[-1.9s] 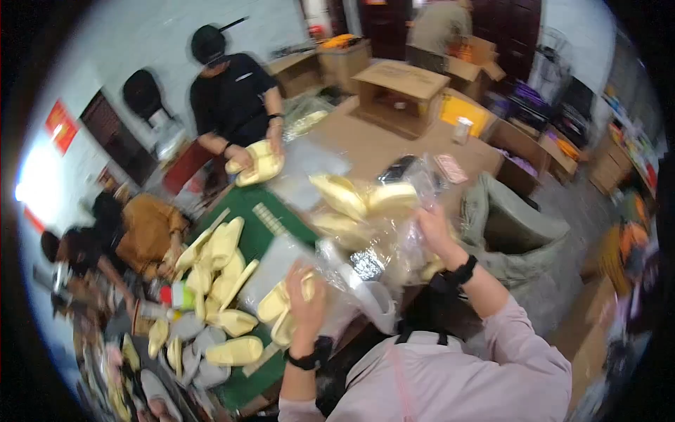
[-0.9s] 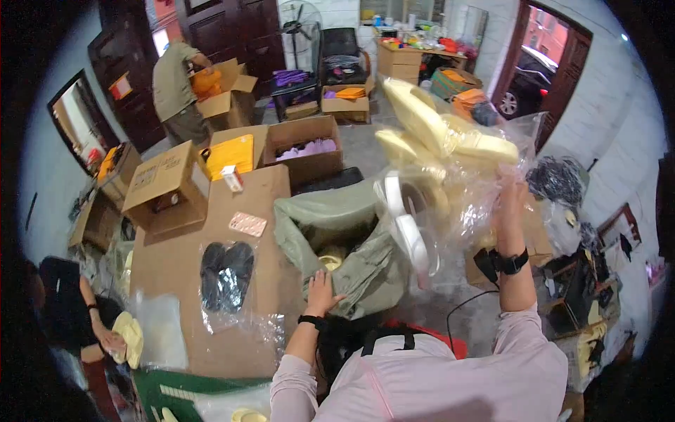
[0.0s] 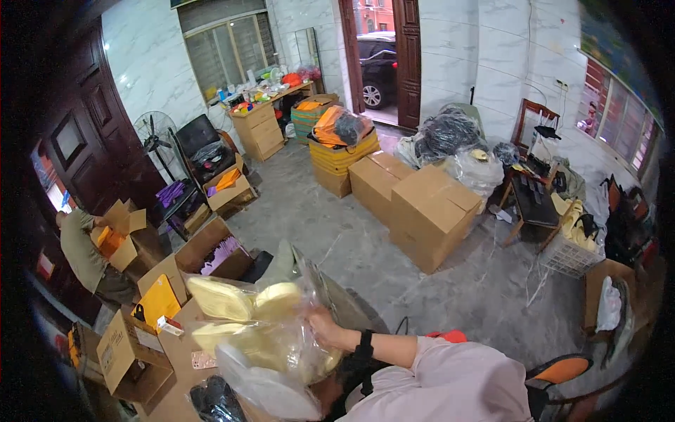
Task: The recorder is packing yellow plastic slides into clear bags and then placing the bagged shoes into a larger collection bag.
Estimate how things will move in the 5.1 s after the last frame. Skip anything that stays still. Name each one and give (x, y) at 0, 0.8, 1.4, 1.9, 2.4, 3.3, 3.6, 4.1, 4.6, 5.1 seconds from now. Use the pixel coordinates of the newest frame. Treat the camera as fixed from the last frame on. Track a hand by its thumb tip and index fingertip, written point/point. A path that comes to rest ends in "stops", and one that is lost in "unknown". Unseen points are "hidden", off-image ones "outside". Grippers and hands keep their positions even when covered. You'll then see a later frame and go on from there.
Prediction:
bunch of bagged yellow slides: (258, 320) (286, 301) (279, 322) (282, 327) (290, 333) (294, 332) (276, 334) (280, 352) (257, 355) (257, 355)
bagged white slides: (269, 388) (265, 347) (262, 384) (262, 384) (262, 384) (262, 384) (262, 384) (262, 384) (262, 384) (251, 383)
large green woven sack: (322, 290) (271, 317) (297, 306) (297, 306) (293, 310) (294, 314) (286, 321) (278, 325) stops
left hand: (342, 382)/(338, 364) (336, 381)/(339, 360) (336, 381)/(339, 365) (337, 384)/(343, 365) (334, 385)/(338, 367) (315, 393)/(312, 390) (318, 387)/(320, 381) (321, 391)/(324, 385) (324, 389)/(323, 382) (326, 393)/(323, 388)
right hand: (298, 309)/(292, 307) (309, 292)/(318, 296) (313, 357)/(313, 355) (302, 364)/(309, 363) (322, 374)/(331, 365) (306, 322)/(316, 316) (271, 338)/(272, 306) (296, 354)/(281, 352) (240, 356)/(246, 343) (258, 373)/(248, 362)

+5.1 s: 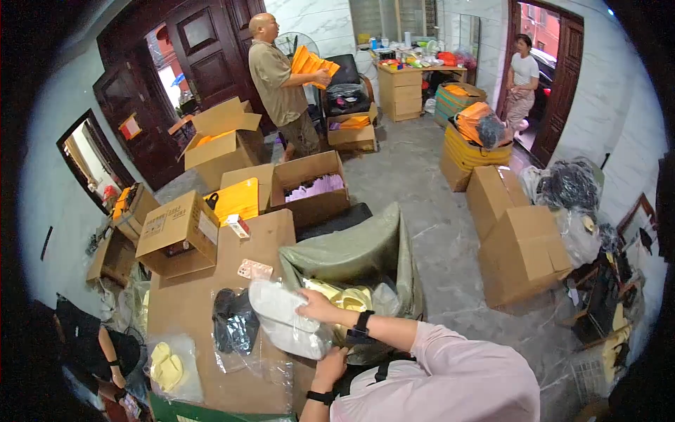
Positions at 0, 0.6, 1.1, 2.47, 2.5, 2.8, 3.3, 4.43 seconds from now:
bagged white slides: (289, 318) (347, 302) (372, 283) (378, 288) stops
bagged black slides: (235, 321) (235, 321) (235, 321) (247, 298) (261, 298) (351, 297) (344, 296) (353, 308)
left hand: (343, 360)/(344, 354) (344, 353)/(349, 349) (355, 350)/(361, 343) (340, 365)/(341, 360) (339, 366)/(340, 362) (340, 361)/(342, 349) (335, 363)/(337, 355) (345, 360)/(348, 351)
right hand: (299, 310)/(296, 296) (379, 320)/(370, 312) (393, 293)/(389, 286) (265, 272)/(257, 250) (281, 272)/(273, 248) (333, 300)/(331, 284) (337, 341)/(337, 339) (348, 317)/(347, 314)

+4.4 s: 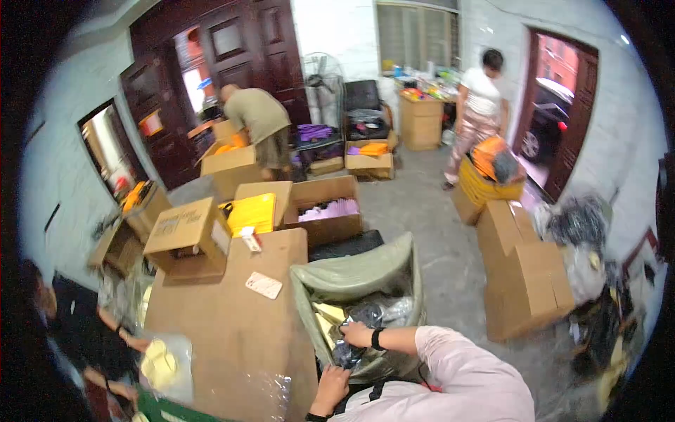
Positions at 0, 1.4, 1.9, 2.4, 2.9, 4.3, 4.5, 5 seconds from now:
large green woven sack: (361, 304) (305, 373) stops
clear plastic bag: (258, 396) (258, 396) (257, 389) (257, 390) outside outside outside outside
left hand: (344, 381)/(348, 373) outside outside outside unknown
right hand: (350, 341)/(349, 338) (302, 412)/(283, 404) (312, 409)/(308, 406) (300, 410)/(301, 405) outside outside outside outside

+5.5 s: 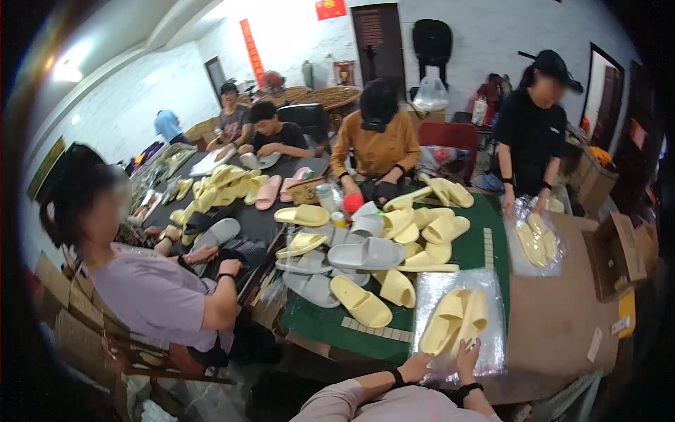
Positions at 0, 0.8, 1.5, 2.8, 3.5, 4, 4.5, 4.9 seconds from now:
pair of yellow slides: (455, 321) (455, 321) (455, 321) (455, 321) (455, 321) (462, 320) (490, 339) (480, 374)
left hand: (425, 374)/(435, 370) (453, 360)/(450, 361) unknown
right hand: (461, 342)/(478, 338) (459, 346)/(476, 331) (459, 356)/(471, 335) (450, 361)/(448, 347) (451, 352)/(453, 335) (446, 325)/(452, 319) (488, 355)/(493, 344) (481, 383)/(483, 373)

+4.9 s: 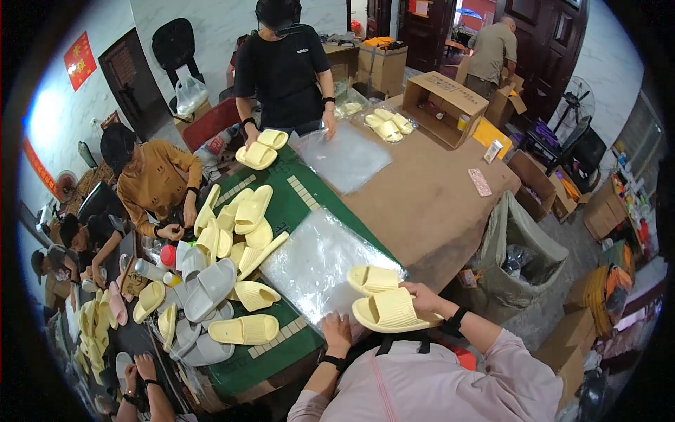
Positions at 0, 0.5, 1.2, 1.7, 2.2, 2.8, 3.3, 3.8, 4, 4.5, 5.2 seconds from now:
pair of yellow slides: (388, 300) (397, 303) (411, 295) (414, 292) (414, 290) (412, 298) (404, 266) (384, 246) (392, 235) (401, 210) (401, 210)
clear plastic bag: (323, 264) (326, 268) (326, 271) (327, 268) (327, 272) (335, 268) (344, 259) (378, 250) (400, 244) (398, 221) (404, 219)
left hand: (348, 323)/(345, 313) (352, 314)/(348, 308) (344, 315)/(342, 311) (337, 302)/(336, 302) (359, 319)/(350, 305) (350, 297)/(349, 297) (374, 288)/(371, 279) (430, 288)/(433, 278) (438, 294)/(443, 284) (279, 327)/(262, 325) (261, 304)/(242, 296)
right hand: (399, 302)/(393, 294) (405, 302)/(395, 301) (419, 291)/(405, 294) (423, 288)/(408, 292) (420, 286)/(409, 287) (425, 292)/(410, 293) (412, 278)/(410, 276) (395, 264)/(397, 258) (393, 242)/(393, 236) (419, 252)/(423, 241) (347, 327)/(336, 315)

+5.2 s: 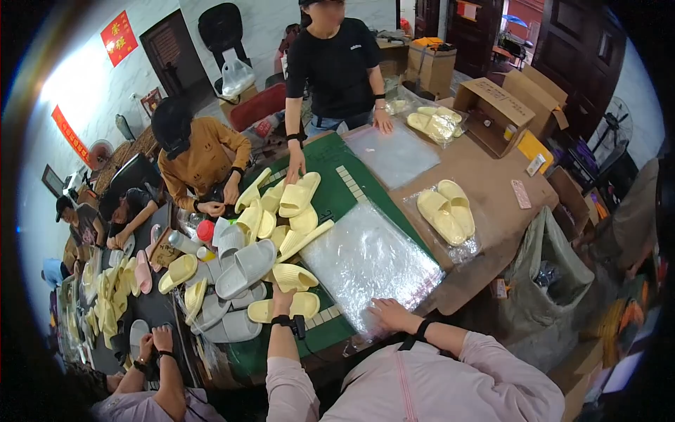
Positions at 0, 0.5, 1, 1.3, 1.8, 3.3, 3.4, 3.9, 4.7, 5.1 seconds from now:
pair of yellow slides: (288, 294) (314, 292) (379, 264) (382, 257) (383, 256) (436, 295) (432, 295) (433, 269) (437, 264) (427, 276)
left hand: (295, 289)/(276, 279) (307, 292)/(317, 285) (376, 288)/(379, 285) (385, 323)/(381, 315) (383, 328)/(379, 314) (374, 297)/(371, 288) (375, 299)/(373, 294) (385, 296)/(380, 280) (385, 297)/(378, 285) (403, 301)/(409, 283)
right hand: (378, 322)/(369, 309) (384, 326)/(375, 314) (425, 301)/(427, 299) (388, 294)/(380, 282) (387, 276)/(385, 258) (440, 295)/(437, 295) (435, 294)/(437, 299) (426, 272)/(423, 274) (433, 279)/(428, 269) (419, 292)/(415, 280)

